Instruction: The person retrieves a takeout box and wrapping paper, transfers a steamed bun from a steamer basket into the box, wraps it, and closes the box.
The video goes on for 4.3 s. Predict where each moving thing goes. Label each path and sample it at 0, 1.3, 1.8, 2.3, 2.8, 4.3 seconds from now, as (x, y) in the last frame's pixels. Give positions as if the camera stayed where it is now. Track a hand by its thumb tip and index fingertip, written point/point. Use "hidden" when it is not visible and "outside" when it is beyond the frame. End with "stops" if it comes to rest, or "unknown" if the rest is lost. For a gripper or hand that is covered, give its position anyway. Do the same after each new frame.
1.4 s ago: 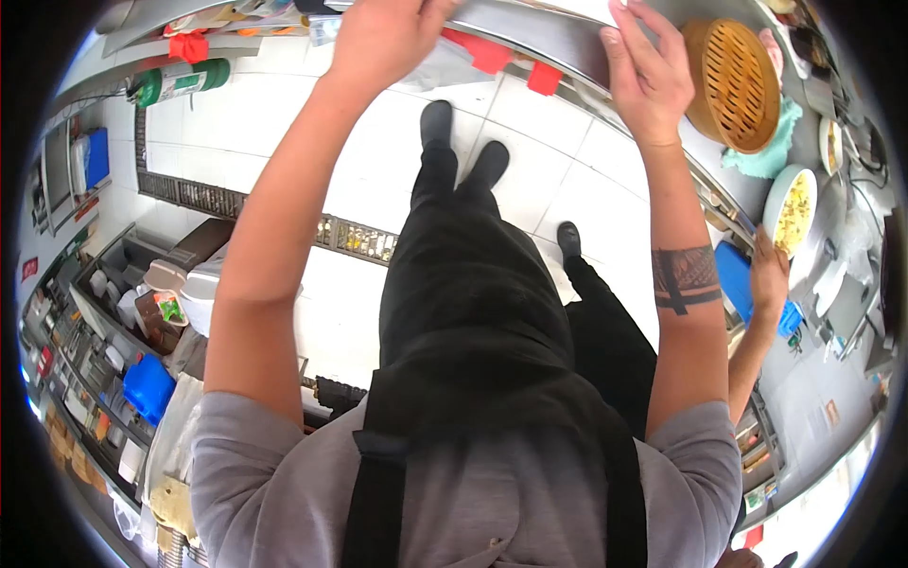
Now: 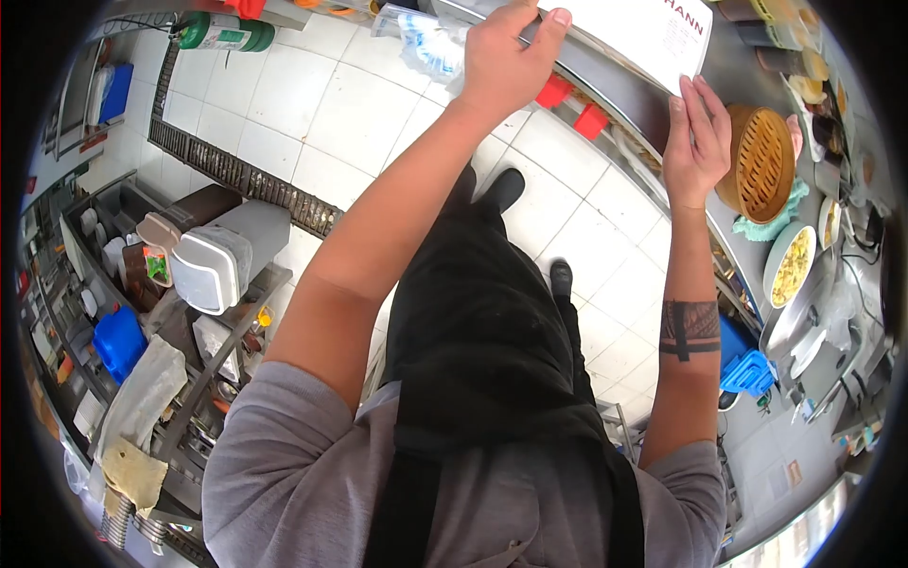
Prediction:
white cardboard takeout box: (638, 31) (664, 71) (666, 73) (659, 57) (658, 58) (651, 64)
left hand: (566, 18)/outside (609, 56)/(599, 3) (608, 54)/outside (611, 51)/outside (610, 50)/outside (609, 62)/(614, 23)
right hand: (678, 98)/(683, 79) (642, 74)/(666, 55) (642, 70)/(667, 52) (645, 67)/(667, 51) (642, 70)/(665, 51) (691, 107)/(699, 92)

